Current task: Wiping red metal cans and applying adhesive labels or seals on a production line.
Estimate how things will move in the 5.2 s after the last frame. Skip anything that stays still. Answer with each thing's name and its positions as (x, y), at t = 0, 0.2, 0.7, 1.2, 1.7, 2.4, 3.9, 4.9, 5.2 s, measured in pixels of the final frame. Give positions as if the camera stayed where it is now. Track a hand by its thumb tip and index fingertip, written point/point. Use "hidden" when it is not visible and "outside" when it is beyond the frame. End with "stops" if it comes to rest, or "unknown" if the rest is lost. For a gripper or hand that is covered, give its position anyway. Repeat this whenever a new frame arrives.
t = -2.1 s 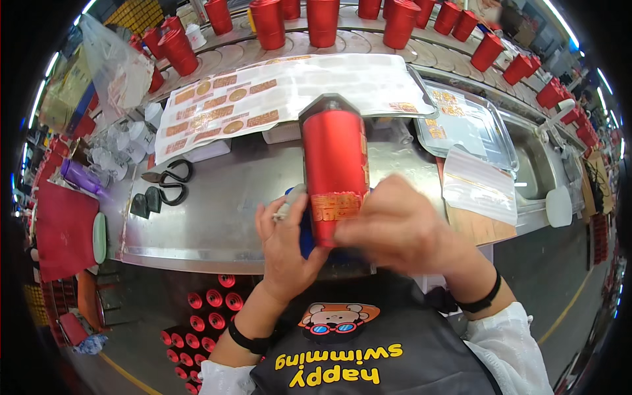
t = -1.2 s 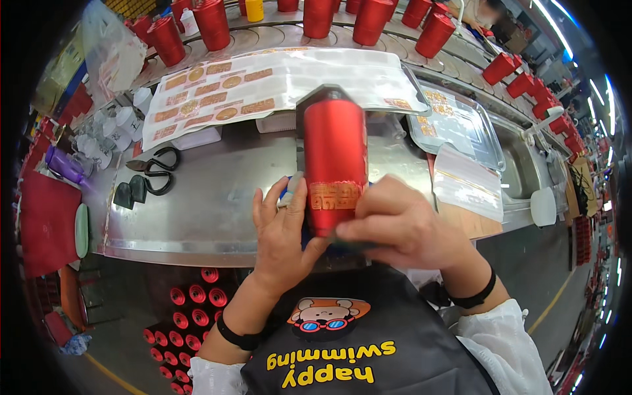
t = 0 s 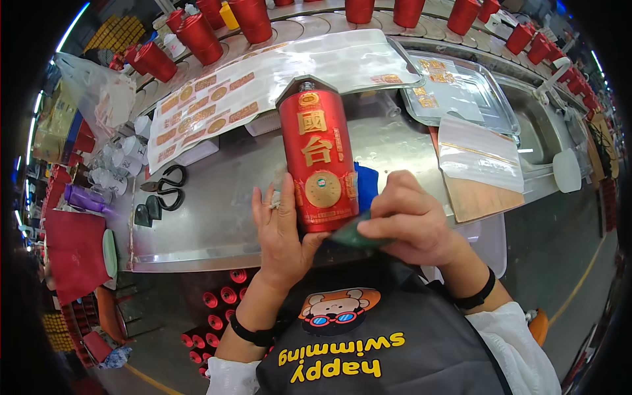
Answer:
dark green scraper: (357, 233) (348, 226) (400, 210) (397, 199) (383, 175) (361, 140) hidden (382, 166) hidden
gold patterned label strip: (353, 188) (351, 187) (346, 185) (347, 185) (335, 189) (335, 192) (339, 188) (351, 189) (348, 188)
left hand: (334, 232)/(284, 176) (332, 233)/(284, 177) (312, 239)/(320, 225) (325, 226)/(314, 190) (323, 230)/(282, 182) (315, 227)/(282, 183) (303, 198)/(305, 175) (334, 180)/(291, 142) (328, 180)/(292, 140)
right hand: (376, 245)/(361, 234) (371, 238)/(356, 230) (392, 220)/(396, 203) (394, 201)/(396, 192) (379, 166)/(357, 135) (363, 147)/(343, 134) (352, 191)/(367, 184) (369, 179)/(373, 182) (367, 179)/(369, 184)

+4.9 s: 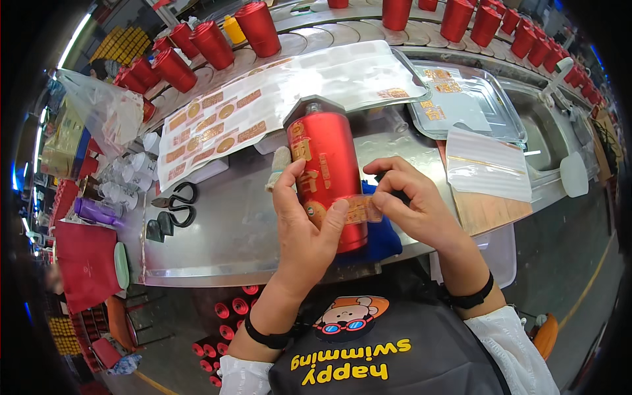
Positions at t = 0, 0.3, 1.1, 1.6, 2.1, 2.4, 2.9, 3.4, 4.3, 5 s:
dark green scraper: (389, 186) hidden hidden hidden hidden hidden (393, 183) (372, 211) (386, 215) (387, 212)
gold patterned label strip: (359, 209) (356, 208) (348, 210) (349, 210) (348, 210) (347, 210) (351, 209) (335, 211) stops
left hand: (342, 201)/(299, 164) (336, 201)/(300, 162) (321, 198)/(298, 162) (334, 201)/(297, 162) (341, 202)/(299, 162) (339, 202)/(298, 161) (337, 200)/(298, 159) (321, 200)/(287, 159) (316, 210)/(290, 162) (365, 250)/(355, 206)
right hand: (377, 199)/(381, 201) (375, 199)/(377, 203) (367, 197)/(373, 199) (364, 198)/(371, 199) (365, 197)/(371, 200) (364, 198)/(370, 200) (396, 182)/(397, 153) (374, 203)/(369, 183) (384, 207)/(373, 191) (387, 203)/(378, 187)

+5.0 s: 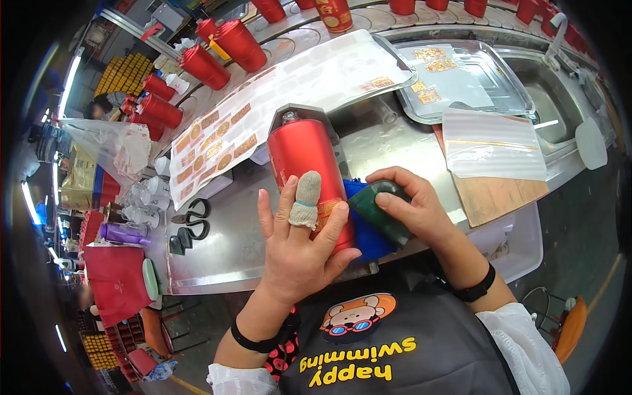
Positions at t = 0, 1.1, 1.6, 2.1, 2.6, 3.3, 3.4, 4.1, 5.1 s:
dark green scraper: (380, 209) (333, 212) (349, 194) (352, 191) (316, 225) (324, 238) (324, 238) (346, 237) (363, 180)
left hand: (358, 250)/(343, 208) (342, 241)/(279, 197) (338, 246)/(302, 217) (328, 258)/(336, 245) (332, 244)/(279, 216) (335, 246)/(285, 212) (335, 246)/(287, 212) (340, 243)/(293, 207) (357, 255)/(356, 210)
right hand: (378, 201)/(369, 185) (355, 243)/(339, 238) (338, 189)/(344, 178) (341, 182)/(347, 173) (345, 238)/(318, 233) (348, 253)/(331, 248) (349, 255)/(331, 250) (358, 250)/(347, 241) (359, 170)/(361, 165)

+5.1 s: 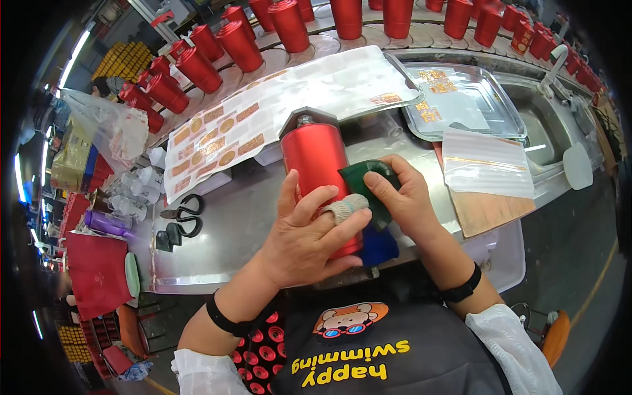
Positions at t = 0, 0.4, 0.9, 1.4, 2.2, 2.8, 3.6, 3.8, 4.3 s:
red bottle with gold lettering: (320, 185) (318, 187) (320, 189) (329, 181) (338, 174) (327, 187) (325, 186) (320, 189) (318, 188)
dark green scraper: (368, 188) (341, 236) (359, 174) (374, 187) (380, 198) (353, 267) (375, 265) (373, 231) (373, 228)
gold patterned label strip: (328, 214) (326, 214) (344, 212) hidden hidden (362, 207) (359, 205) hidden hidden
left hand: (358, 259)/(362, 215) (334, 261)/(317, 235) (338, 250)/(279, 208) (358, 240)/(302, 193) (374, 226)/(316, 182) (349, 246)/(297, 199) (346, 248)/(295, 198) (346, 252)/(293, 208) (343, 249)/(306, 210)
right hand: (366, 177)/(366, 173) (363, 241)/(352, 231) (353, 189)/(354, 174) (365, 170)/(365, 159) (395, 204)/(384, 194) (362, 263)/(349, 250) (375, 259)/(369, 244) (371, 235)/(372, 223) (372, 223)/(375, 212)

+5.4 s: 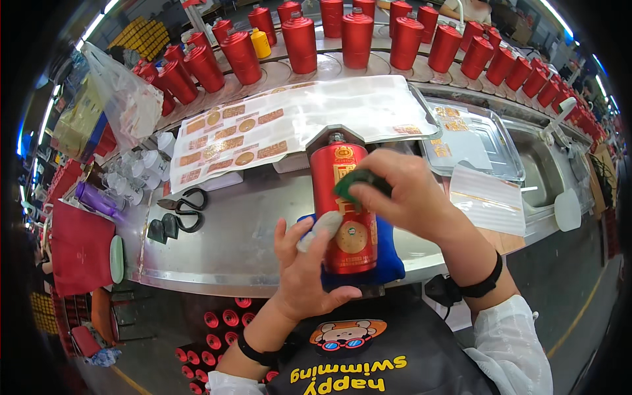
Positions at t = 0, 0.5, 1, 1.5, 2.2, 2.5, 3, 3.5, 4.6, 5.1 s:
red bottle with gold lettering: (345, 205) (344, 207) (341, 209) (337, 208) (348, 205) (344, 206) (341, 205) (337, 205) (337, 204) (332, 206)
dark green scraper: (359, 185) (337, 131) (378, 165) (380, 238) (405, 204) (404, 212) (384, 249) (367, 256) (367, 245) (371, 249)
gold patterned label strip: hidden hidden hidden hidden (368, 232) (365, 234) (361, 231) (357, 231) (348, 226) (337, 234)
left hand: (364, 290)/(325, 224) (346, 267)/(304, 212) (355, 282)/(310, 219) (347, 270)/(310, 219) (350, 243)/(350, 185) (351, 259)/(353, 212) (334, 282)/(299, 217) (348, 271)/(306, 221) (347, 264)/(305, 214) (339, 265)/(304, 218)
right hand: (362, 184)/(367, 170) (338, 154)/(349, 147) (374, 178)/(375, 163) (378, 251)/(374, 235) (403, 202)/(407, 195) (402, 212)/(407, 205) (382, 267)/(381, 252) (378, 271)/(376, 257) (375, 256)/(376, 243) (378, 259)/(378, 247)

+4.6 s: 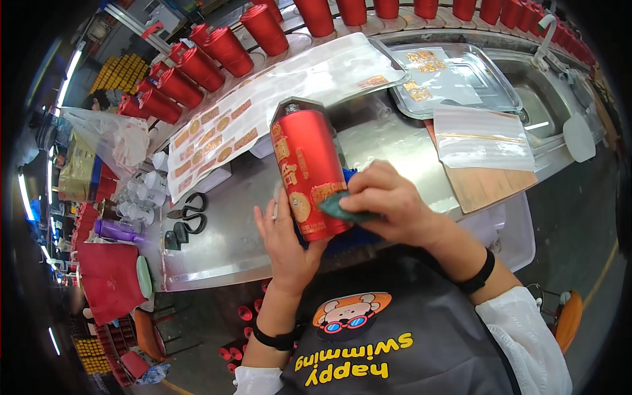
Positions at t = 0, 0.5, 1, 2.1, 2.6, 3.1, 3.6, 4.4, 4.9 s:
dark green scraper: (345, 207) (352, 211) (374, 206) (342, 232) hidden hidden hidden hidden hidden
thin wooden stick: (481, 137) (481, 137) (481, 137) (481, 137) (481, 137) (481, 137) (466, 155) (476, 109) (461, 106)
left hand: (335, 231)/(281, 190) (327, 233)/(285, 195) (328, 232)/(282, 191) (335, 233)/(287, 191) (330, 234)/(287, 195) (318, 231)/(281, 195) stops
right hand: (358, 218)/(351, 204) (363, 221)/(356, 207) (375, 217)/(370, 202) (355, 233)/(340, 223) (443, 143)/(424, 122) (475, 146)/(465, 133) (480, 151)/(476, 142) (470, 122)/(477, 100) (466, 111)/(469, 107)

